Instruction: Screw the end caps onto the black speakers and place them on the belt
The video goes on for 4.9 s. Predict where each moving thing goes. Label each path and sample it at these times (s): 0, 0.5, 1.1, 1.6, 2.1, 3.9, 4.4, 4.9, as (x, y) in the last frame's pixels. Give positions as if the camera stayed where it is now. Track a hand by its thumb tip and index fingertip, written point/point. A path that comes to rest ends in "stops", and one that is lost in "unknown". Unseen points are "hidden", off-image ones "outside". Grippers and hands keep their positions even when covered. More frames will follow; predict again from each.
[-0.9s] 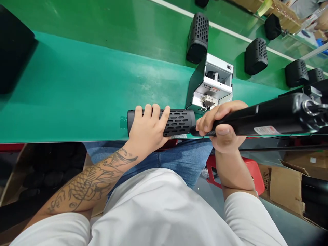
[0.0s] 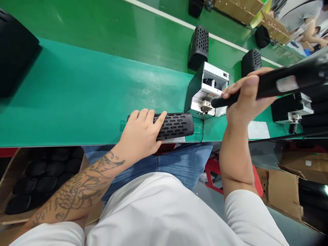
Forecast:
black electric screwdriver: (272, 85) (253, 91) (249, 154) (217, 129) (213, 130) hidden (147, 134) hidden
black perforated speaker: (161, 126) (160, 125) (161, 125) (162, 126) (162, 126) (153, 130) (150, 129) (153, 130)
left hand: (159, 136)/(164, 113) (161, 136)/(163, 112) (166, 136)/(164, 112) (166, 136)/(164, 112) (165, 136)/(164, 112) (154, 142)/(140, 115) (156, 142)/(140, 114) (147, 144)/(139, 118)
right hand: (255, 73)/(253, 79) (237, 81)/(237, 87) (233, 165)/(220, 138) (173, 138)/(179, 130) (160, 153)/(176, 136) unknown

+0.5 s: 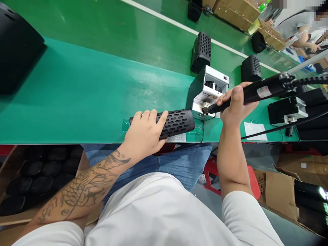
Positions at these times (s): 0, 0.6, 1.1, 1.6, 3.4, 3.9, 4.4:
black electric screwdriver: (252, 94) (252, 148) (222, 126) (217, 128) hidden (159, 129) (229, 119)
black perforated speaker: (162, 124) (163, 125) (164, 125) (164, 126) (156, 129) (152, 129) (156, 129)
left hand: (163, 136)/(165, 113) (167, 136)/(166, 112) (168, 136)/(167, 112) (167, 135)/(167, 113) (155, 142)/(143, 115) (157, 142)/(143, 113) (149, 143)/(142, 118)
right hand: (238, 84)/(238, 89) (238, 157)/(225, 134) (179, 135)/(184, 128) (166, 149)/(180, 134) unknown

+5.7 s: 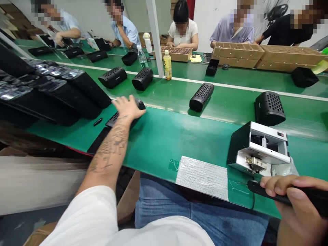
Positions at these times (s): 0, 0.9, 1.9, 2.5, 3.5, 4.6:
black electric screwdriver: hidden hidden (316, 229) outside outside (255, 203)
black perforated speaker: (128, 111) (206, 173) (207, 174) (205, 172) (206, 177) (204, 176)
left hand: (154, 112)/(137, 98) (204, 183)/(217, 158) (205, 184)/(215, 158) (204, 183)/(214, 158) (207, 184)/(211, 157) (209, 183)/(212, 160)

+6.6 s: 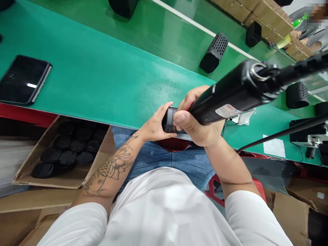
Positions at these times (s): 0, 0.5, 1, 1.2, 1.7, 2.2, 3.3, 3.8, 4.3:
black electric screwdriver: (225, 97) (206, 119) (293, 122) (316, 99) (288, 108) outside (291, 131) (315, 116) (299, 108)
black perforated speaker: (182, 121) (185, 127) (188, 133) (189, 136) (189, 131) (188, 121) (188, 121) (191, 122) (193, 123)
right hand: (163, 118)/(178, 116) (161, 154)/(182, 133) (238, 147)/(219, 118) (293, 87)/(279, 93) (277, 97)/(268, 103) (281, 138)/(282, 134) (242, 132)/(249, 131) (309, 101)/(296, 108) (283, 97)/(278, 103)

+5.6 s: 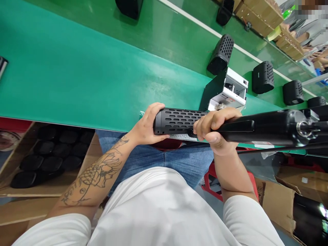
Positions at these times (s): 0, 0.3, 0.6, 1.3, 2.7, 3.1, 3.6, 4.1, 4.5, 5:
black electric screwdriver: (254, 129) (248, 133) (295, 102) (290, 131) (212, 128) (307, 93) (277, 105) (245, 123) (289, 123) outside
black perforated speaker: (181, 122) (181, 122) (184, 123) (184, 123) (174, 124) (163, 97) (186, 25) (194, 35) stops
black perforated speaker: (129, 7) (129, 7) (129, 7) (129, 7) (129, 7) (129, 7) (129, 7) outside outside (176, 120)
left hand: (167, 135)/(165, 106) (166, 136)/(165, 107) (167, 136)/(165, 109) (169, 137)/(166, 108) (171, 137)/(169, 108) (152, 116)/(140, 87) (181, 47)/(166, 21) (160, 18)/outside (146, 27)/(123, 4) (151, 133)/(154, 106)
right hand: (203, 137)/(213, 131) (197, 143)/(206, 133) (283, 84)/(281, 92) (304, 116)/(288, 113) (148, 162)/(171, 136) (291, 78)/(284, 89) (252, 95)/(254, 101) (249, 121)/(248, 123) (266, 120)/(263, 120) outside

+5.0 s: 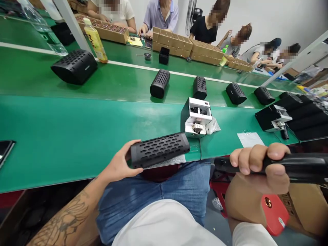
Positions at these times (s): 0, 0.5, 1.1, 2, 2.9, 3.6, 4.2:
black electric screwdriver: (277, 166) (234, 146) (222, 146) (223, 118) (199, 152) (198, 153) (226, 112)
left hand: (141, 167)/(140, 142) (147, 171)/(144, 143) (148, 172)/(144, 143) (149, 173)/(143, 142) (152, 173)/(146, 141) (153, 173)/(147, 142) (152, 170)/(145, 142)
right hand: (267, 166)/(267, 159) (212, 150)/(215, 148) (193, 153)/(203, 152) (208, 112)/(215, 115) (170, 162)/(185, 153) (163, 172)/(178, 159) (211, 105)/(215, 111)

